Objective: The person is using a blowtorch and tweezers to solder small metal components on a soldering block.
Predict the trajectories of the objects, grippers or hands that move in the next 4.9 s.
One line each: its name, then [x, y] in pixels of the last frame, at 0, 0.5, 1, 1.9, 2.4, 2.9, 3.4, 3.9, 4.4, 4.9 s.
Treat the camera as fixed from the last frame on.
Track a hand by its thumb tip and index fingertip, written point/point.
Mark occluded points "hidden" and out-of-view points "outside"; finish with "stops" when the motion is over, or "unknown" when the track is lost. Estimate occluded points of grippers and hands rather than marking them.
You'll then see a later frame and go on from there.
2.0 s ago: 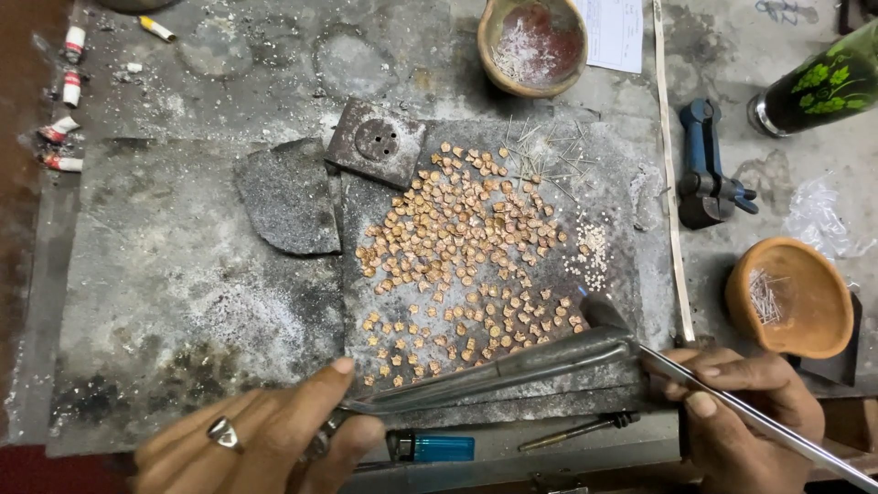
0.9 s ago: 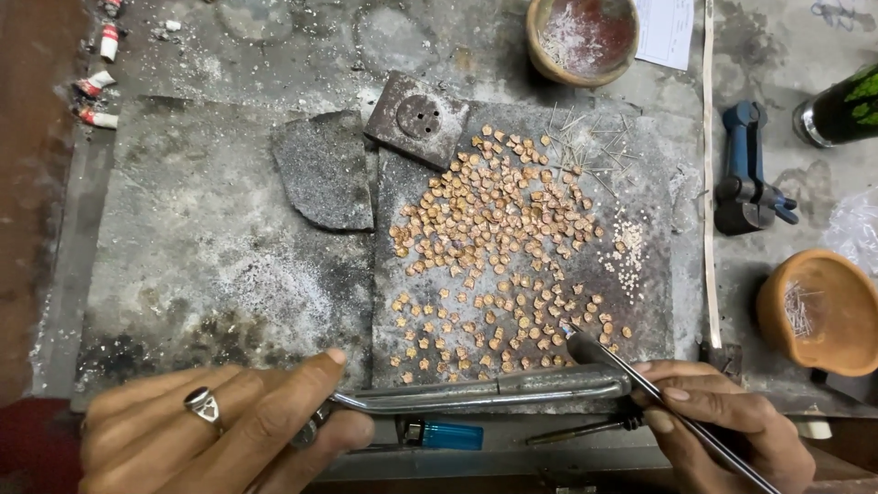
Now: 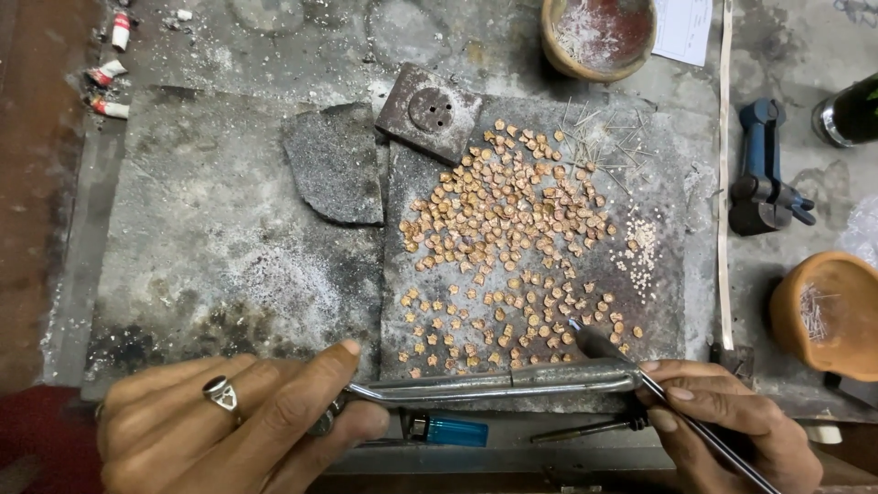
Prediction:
metal blowtorch: [492, 384] [495, 384] [495, 385] [455, 361] [440, 362] [465, 361] [498, 362] [512, 370] [531, 382] [495, 368]
long steel tweezers: [685, 417] [684, 418] [684, 418] [691, 426] [789, 356] [799, 242] [828, 335] [793, 391] [786, 402] [753, 401]
left hand: [388, 403]/[352, 352] [395, 397]/[357, 351] [392, 401]/[360, 352] [300, 397]/[270, 325] [255, 436]/[268, 316] [302, 418]/[283, 323] [356, 397]/[329, 331] [381, 398]/[352, 337] [407, 407]/[374, 341] [343, 408]/[322, 330]
right hand: [661, 412]/[676, 402] [657, 408]/[675, 398] [656, 409]/[673, 396] [651, 415]/[669, 399] [766, 357]/[775, 336] [755, 235]/[778, 222] [805, 334]/[822, 321] [753, 375]/[766, 371] [741, 386]/[762, 373] [705, 380]/[731, 372]

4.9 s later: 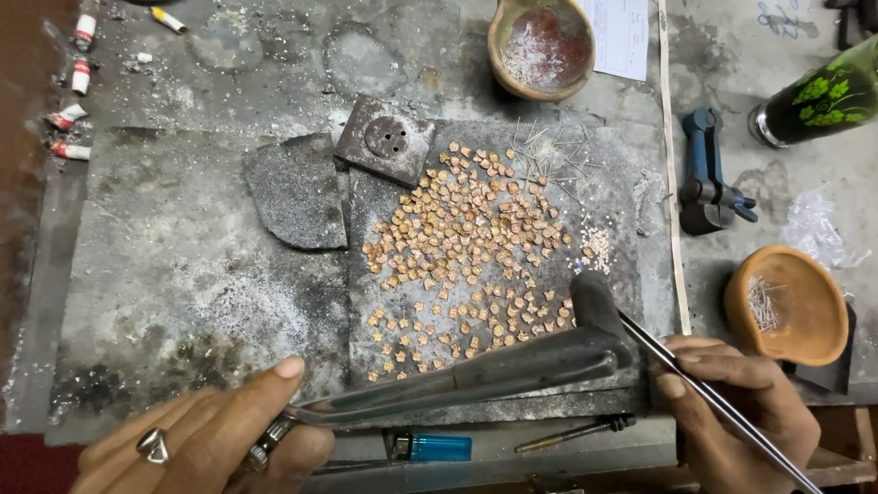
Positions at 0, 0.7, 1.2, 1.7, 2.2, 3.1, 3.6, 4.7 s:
metal blowtorch: [460, 380] [455, 374] [457, 378] [459, 378] [463, 374] [482, 347] stops
long steel tweezers: [709, 394] [708, 393] [716, 384] [722, 396] [745, 383] [729, 382] stops
left hand: [312, 432]/[287, 356] [311, 432]/[290, 355] [315, 433]/[294, 358] [316, 449]/[314, 386] [329, 423]/[305, 353] [388, 384]/[363, 344] [398, 382]/[372, 345] [398, 382]/[368, 346]
right hand: [666, 378]/[688, 367] [647, 364]/[669, 356] [650, 352]/[677, 344] [647, 364]/[671, 345] [708, 378]/[720, 366] [658, 350]/[676, 336] [656, 346]/[671, 329] [650, 340]/[672, 331]

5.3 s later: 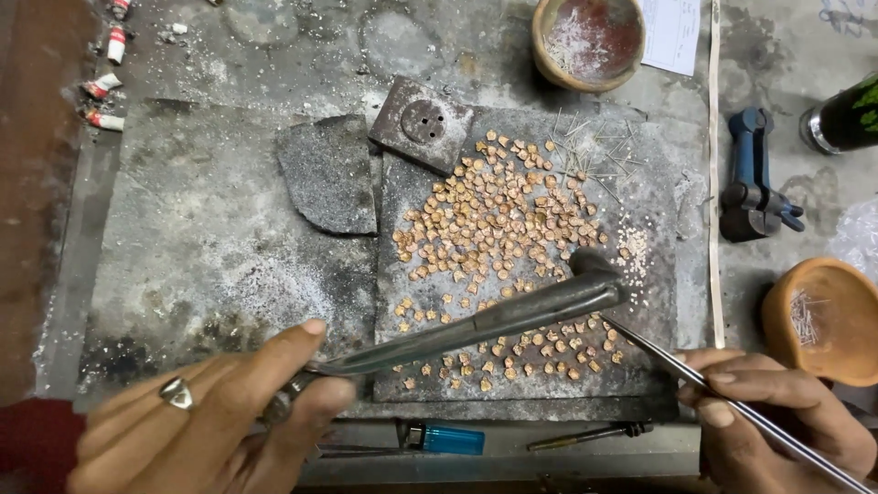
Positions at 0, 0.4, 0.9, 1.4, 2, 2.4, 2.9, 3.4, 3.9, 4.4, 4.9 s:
metal blowtorch: [466, 331] [461, 386] [452, 391] [448, 392] [445, 392] [454, 394] [455, 394] [456, 390] [458, 391] [438, 370] [416, 354]
long steel tweezers: [723, 399] [706, 408] [693, 407] [681, 410] [675, 419] [670, 419] [668, 418] [668, 418] [667, 418] [666, 418] [672, 424]
left hand: [334, 368]/[309, 327] [338, 402]/[302, 363] [337, 414]/[300, 362] [341, 424]/[304, 366] [338, 421]/[293, 366] [349, 420]/[307, 375] [353, 424]/[307, 375] [360, 421]/[309, 375] [358, 420]/[312, 374] [321, 399]/[283, 348] [255, 458]/[243, 321]
right hand: [709, 402]/[714, 384] [676, 400]/[686, 389] [678, 408]/[684, 394] [650, 402]/[659, 389] [647, 411]/[655, 403] [636, 406]/[645, 397] [637, 405]/[650, 396] [640, 406]/[653, 393] [636, 405]/[651, 395] [636, 407]/[647, 395] [629, 413]/[648, 396]

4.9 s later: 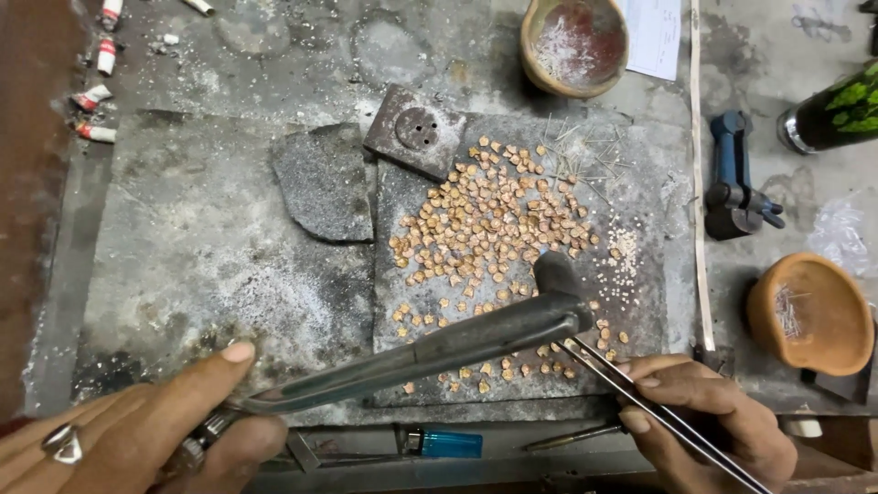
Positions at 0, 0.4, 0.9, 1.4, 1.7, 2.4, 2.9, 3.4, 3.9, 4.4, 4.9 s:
metal blowtorch: [416, 358] [430, 373] [457, 371] [461, 374] [463, 372] [455, 371] [452, 369] [458, 368] [473, 362] [514, 348] [514, 349]
long steel tweezers: [668, 419] [785, 309] [770, 259] [792, 197] [784, 246] [768, 234] [774, 227] [764, 250] [766, 253] [763, 385] [757, 383]
left hand: [258, 469]/[242, 331] [265, 466]/[262, 353] [295, 463]/[279, 340] [300, 449]/[282, 343] [308, 425]/[275, 348] [299, 430]/[273, 341] [300, 431]/[274, 342] [305, 424]/[276, 341] [329, 410]/[299, 342] [420, 389]/[388, 342] [426, 389]/[397, 345]
right hand: [626, 409]/[644, 392] [749, 299]/[764, 280] [718, 244]/[736, 228] [755, 185]/[772, 187] [751, 247]/[764, 233] [717, 232]/[732, 212] [731, 230]/[747, 210] [717, 249]/[735, 230] [717, 254]/[729, 243] [696, 357]/[715, 348] [692, 355]/[711, 345]

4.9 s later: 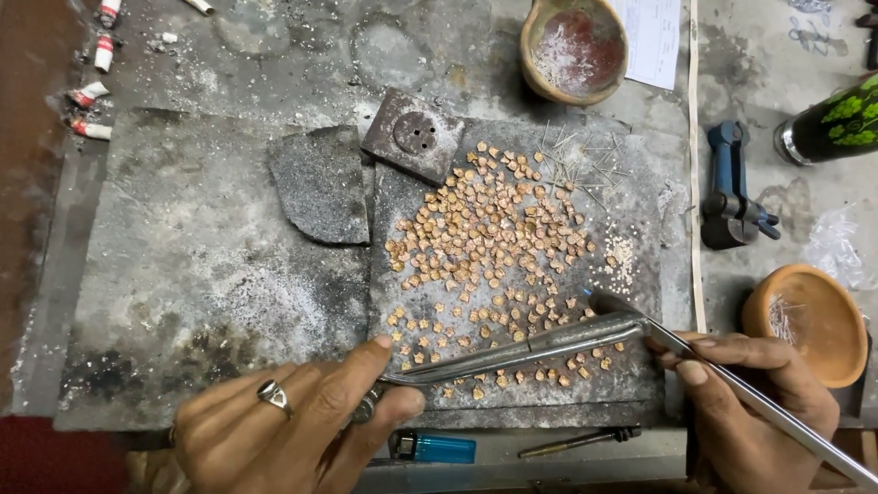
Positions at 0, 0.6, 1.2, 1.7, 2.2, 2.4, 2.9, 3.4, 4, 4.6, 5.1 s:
metal blowtorch: [508, 354] [527, 355] [532, 347] [532, 351] [533, 351] [533, 349] [534, 354] [452, 333] [454, 383] stops
long steel tweezers: [750, 392] [748, 389] [750, 389] [750, 388] [749, 388] [749, 387] [751, 390] [729, 388] [683, 403] [669, 399] [668, 399]
left hand: [418, 392]/[390, 347] [439, 395]/[405, 351] [441, 385]/[412, 351] [440, 384]/[411, 353] [444, 386]/[409, 353] [444, 386]/[409, 348] [443, 389]/[407, 351] [319, 370]/[293, 332] [331, 414]/[301, 362] [354, 408]/[313, 363] [359, 403]/[318, 360]
right hand: [687, 363]/[705, 353] [683, 355]/[704, 347] [689, 354]/[706, 348] [688, 354]/[705, 348] [688, 354]/[705, 347] [686, 352]/[707, 346] [688, 352]/[707, 345] [684, 365]/[699, 360] [647, 399]/[661, 381] [636, 398]/[653, 378] [635, 394]/[652, 378]

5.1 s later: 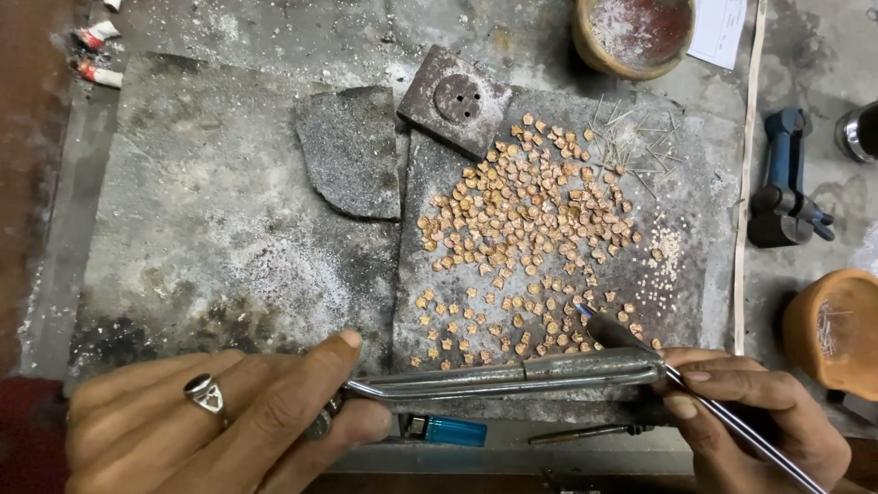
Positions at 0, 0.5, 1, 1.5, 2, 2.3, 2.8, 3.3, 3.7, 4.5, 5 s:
metal blowtorch: [505, 377] [505, 376] [505, 376] [497, 366] [467, 339] [469, 341] [501, 362] [504, 365] [483, 360] [473, 344] [488, 362]
long steel tweezers: [711, 405] [709, 405] [709, 404] [709, 404] [712, 407] [715, 408] [808, 293] [807, 229] [831, 217] [841, 224] [846, 263]
left hand: [393, 396]/[352, 348] [393, 395]/[352, 345] [393, 400]/[353, 344] [338, 411]/[303, 322] [290, 414]/[254, 290] [284, 416]/[257, 299] [328, 393]/[287, 321] [333, 404]/[290, 318] [310, 416]/[282, 313] [281, 399]/[243, 322] [313, 434]/[289, 328]
right hand: [673, 397]/[694, 382] [671, 396]/[694, 384] [673, 396]/[694, 386] [668, 393]/[696, 383] [668, 398]/[694, 383] [674, 399]/[698, 380] [827, 317]/[820, 290] [801, 235]/[824, 216] [818, 212]/[834, 194] [825, 215]/[837, 203] [828, 254]/[842, 245]

